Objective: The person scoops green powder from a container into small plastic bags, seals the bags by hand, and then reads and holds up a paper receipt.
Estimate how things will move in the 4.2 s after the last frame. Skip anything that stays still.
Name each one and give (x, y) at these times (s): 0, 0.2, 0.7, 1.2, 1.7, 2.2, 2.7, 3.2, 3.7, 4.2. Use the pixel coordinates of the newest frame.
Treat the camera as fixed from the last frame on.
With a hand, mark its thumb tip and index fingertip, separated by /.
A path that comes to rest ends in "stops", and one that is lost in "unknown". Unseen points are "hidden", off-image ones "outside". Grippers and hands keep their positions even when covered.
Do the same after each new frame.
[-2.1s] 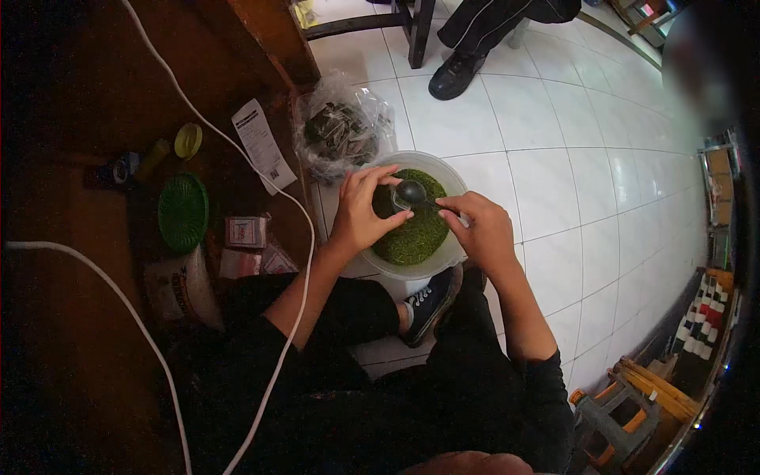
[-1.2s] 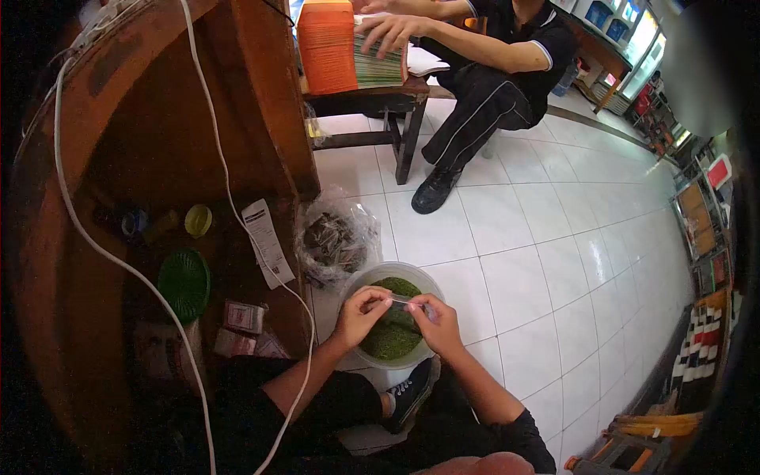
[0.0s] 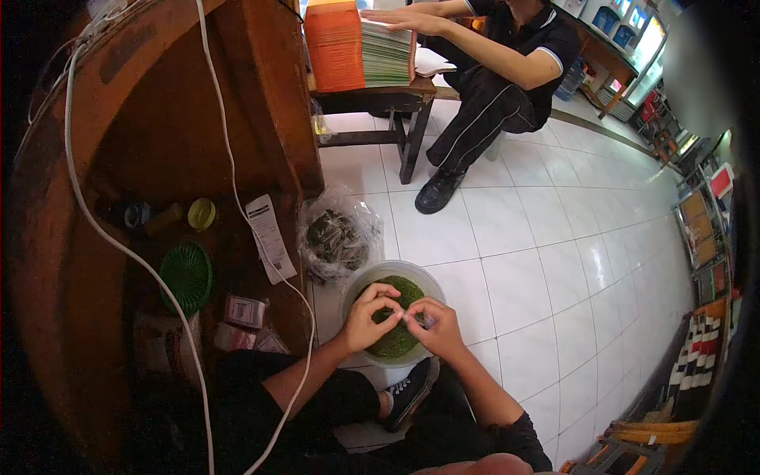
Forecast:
small clear zip bag: hidden hidden hidden hidden (403, 306) (406, 298) (382, 305) (402, 320) (401, 327) (386, 318)
bunch of empty plastic bags: (429, 321) (423, 320) (446, 308) (413, 316) (426, 311) (420, 320) (422, 322) (422, 324) (420, 324) (413, 334)
left hand: (399, 315)/(397, 309) (399, 314)/(397, 309) (345, 257)/(336, 242) (408, 325)/(406, 321) (399, 311)/(389, 309) (401, 311)/(405, 309) (400, 320)/(397, 318) (403, 324)/(397, 325) (399, 311)/(395, 311) (388, 301)/(383, 312)
right hand: (408, 318)/(412, 314) (410, 318)/(414, 313) (431, 299)/(434, 298) (402, 311)/(404, 296) (408, 307)/(415, 295) (405, 315)/(410, 307) (403, 320)/(405, 313) (407, 322)/(408, 318) (410, 322)/(408, 318) (394, 342)/(396, 330)

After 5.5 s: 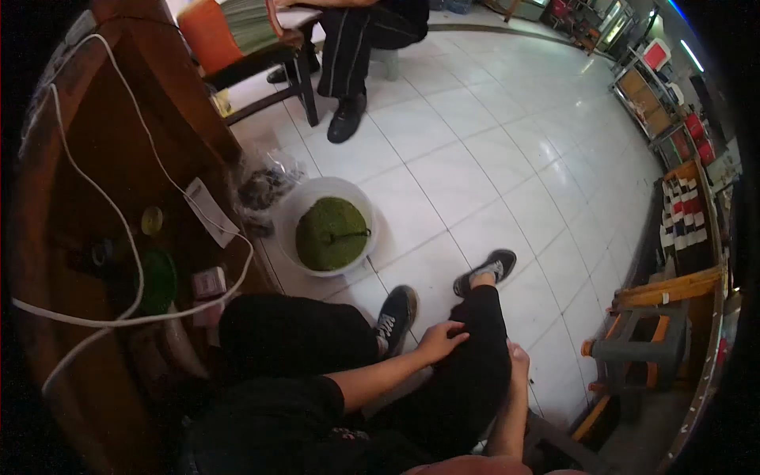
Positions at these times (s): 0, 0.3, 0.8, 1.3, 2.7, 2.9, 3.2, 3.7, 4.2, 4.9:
bunch of empty plastic bags: hidden hidden hidden (519, 370) hidden hidden (513, 303) (485, 307) (444, 311) (456, 281)
left hand: (465, 335)/(460, 328) (448, 314)/(445, 321) (468, 341)/(471, 316) (473, 369)/(482, 349) (446, 288)/(449, 294) (447, 298)/(444, 298) (432, 285)/(423, 272) (423, 329)/(422, 329) (337, 249)/(353, 247) (298, 186)/(318, 192)
right hand: (507, 340)/(502, 346) (512, 344)/(499, 348) (516, 333)/(515, 338) (506, 361)/(511, 362) (490, 330)/(492, 334) (497, 306)/(502, 309) (506, 292)/(509, 296) (434, 278)/(437, 283) (439, 293)/(437, 297) (313, 187)/(320, 174)

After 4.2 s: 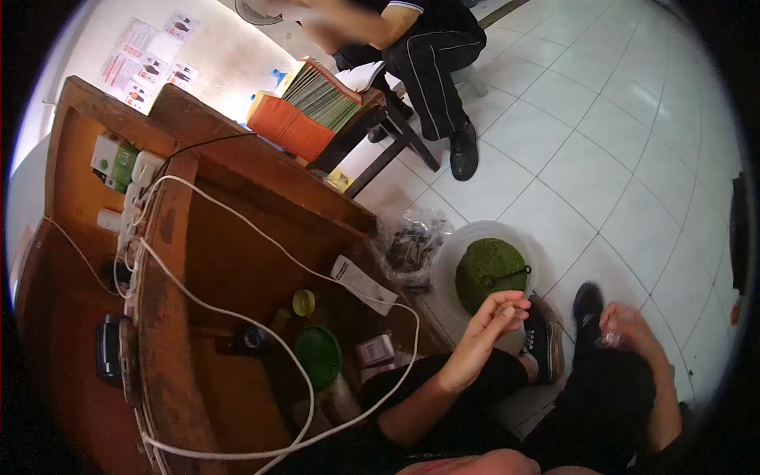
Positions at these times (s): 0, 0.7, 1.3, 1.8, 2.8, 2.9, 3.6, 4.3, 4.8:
black measuring scoop: (503, 277) (503, 277) (503, 277) hidden hidden hidden (487, 276) (494, 283) (491, 248)
small clear zip bag: hidden (471, 269) (588, 288) (501, 271) (463, 282) (466, 280) (421, 259) (428, 261) (459, 262)
bunch of empty plastic bags: (612, 338) (621, 307) (628, 273) (524, 261) (484, 279) (489, 284) hidden hidden (515, 245)
left hand: (503, 309)/(518, 299) (447, 249)/(469, 249) (549, 353)/(571, 341) (483, 283)/(468, 260) (479, 288)/(464, 261) (479, 287)/(463, 260) (417, 257)/(407, 252) (434, 262)/(415, 252) (470, 269)/(445, 247)
right hand: (606, 322)/(604, 325) (465, 250)/(466, 233) (606, 275)/(619, 260) (517, 264)/(515, 256) (487, 289)/(482, 282) (491, 286)/(482, 282) (496, 277)/(498, 274) (497, 277)/(501, 275) (503, 247)/(502, 244)

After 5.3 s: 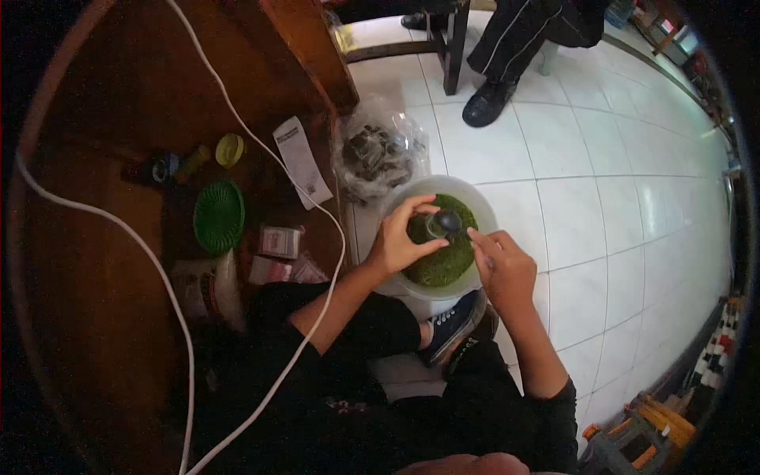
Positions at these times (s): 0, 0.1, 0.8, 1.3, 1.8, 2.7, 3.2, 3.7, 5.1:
black measuring scoop: (457, 226) (453, 233) (431, 279) (431, 279) (431, 279) hidden hidden hidden hidden
small clear zip bag: (433, 227) (435, 230) (447, 232) (451, 240) (443, 246) hidden hidden hidden hidden
bunch of empty plastic bags: (488, 260) (487, 259) (477, 254) (486, 257) (480, 260) hidden (567, 228) (386, 164) (467, 253)
left hand: (451, 247)/(440, 199) (443, 247)/(433, 198) (444, 238)/(441, 213) (436, 229)/(428, 205) (443, 246)/(445, 217) (442, 240)/(442, 212) (429, 259)/(427, 233) (421, 236)/(417, 213) (420, 248)/(418, 234)
right hand: (486, 251)/(482, 235) (471, 248)/(465, 231) (455, 246)/(464, 231) (468, 246)/(465, 246) (459, 247)/(461, 247) unknown

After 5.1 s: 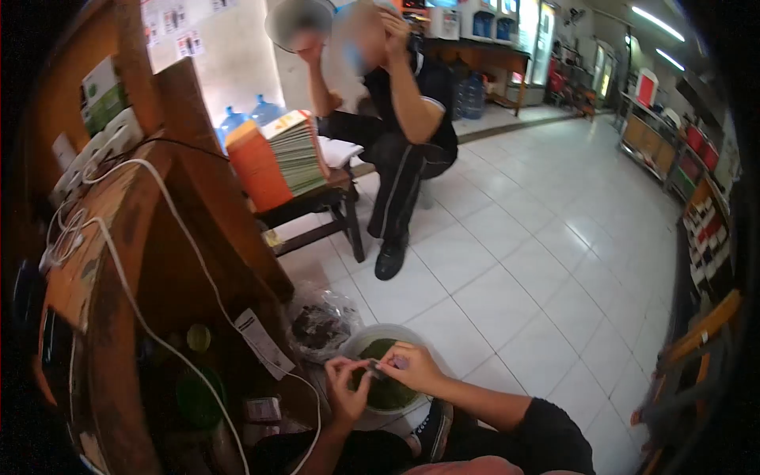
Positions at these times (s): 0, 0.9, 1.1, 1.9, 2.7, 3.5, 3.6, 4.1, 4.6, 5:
bunch of empty plastic bags: (399, 362) outside outside (385, 347) (407, 367) stops
left hand: (367, 372)/(361, 363) (356, 385)/(351, 378) (362, 385)/(358, 378) (377, 389)/(373, 382) (377, 386)/(374, 381) (375, 379)/(371, 372) (375, 377)/(372, 371) (386, 375)/(385, 368) stops
right hand: (381, 366)/(386, 361) outside outside (339, 394)/(306, 376) (391, 373)/(391, 369) (396, 371)/(395, 361) (393, 375)/(391, 362) (390, 373)/(393, 364) (395, 372)/(394, 369) (396, 371)/(395, 366)

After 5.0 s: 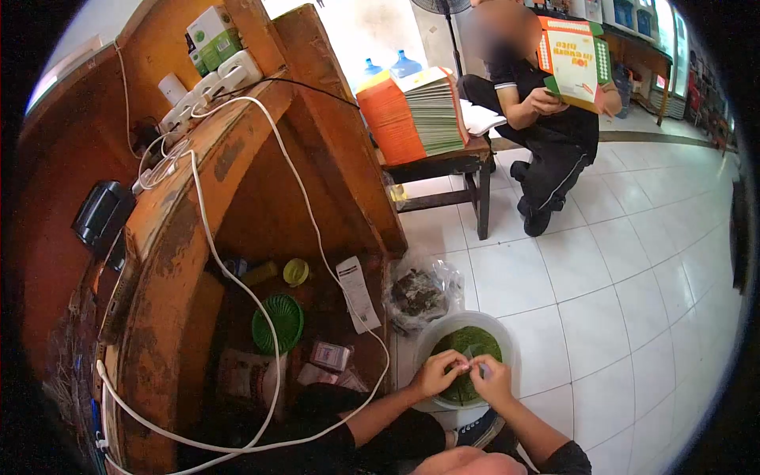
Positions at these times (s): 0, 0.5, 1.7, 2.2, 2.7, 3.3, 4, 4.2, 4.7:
bunch of empty plastic bags: (483, 372) (479, 367) (501, 348) (493, 354) (495, 363) (494, 355) (493, 373) (489, 384) (637, 351)
left hand: (464, 366)/(464, 363) (462, 362)/(462, 356) (465, 362)/(463, 358) (465, 364)/(462, 358) (467, 364)/(462, 360) (465, 365)/(462, 360) (467, 367)/(466, 360) (469, 371)/(468, 366) (475, 381)/(473, 376)
right hand: (473, 368)/(475, 362) (468, 365)/(474, 355) (481, 339)/(494, 289) (472, 346)/(467, 319) (474, 354)/(481, 313) (473, 346)/(482, 303) (473, 370)/(478, 375) (468, 383)/(477, 376) (649, 332)/(657, 327)

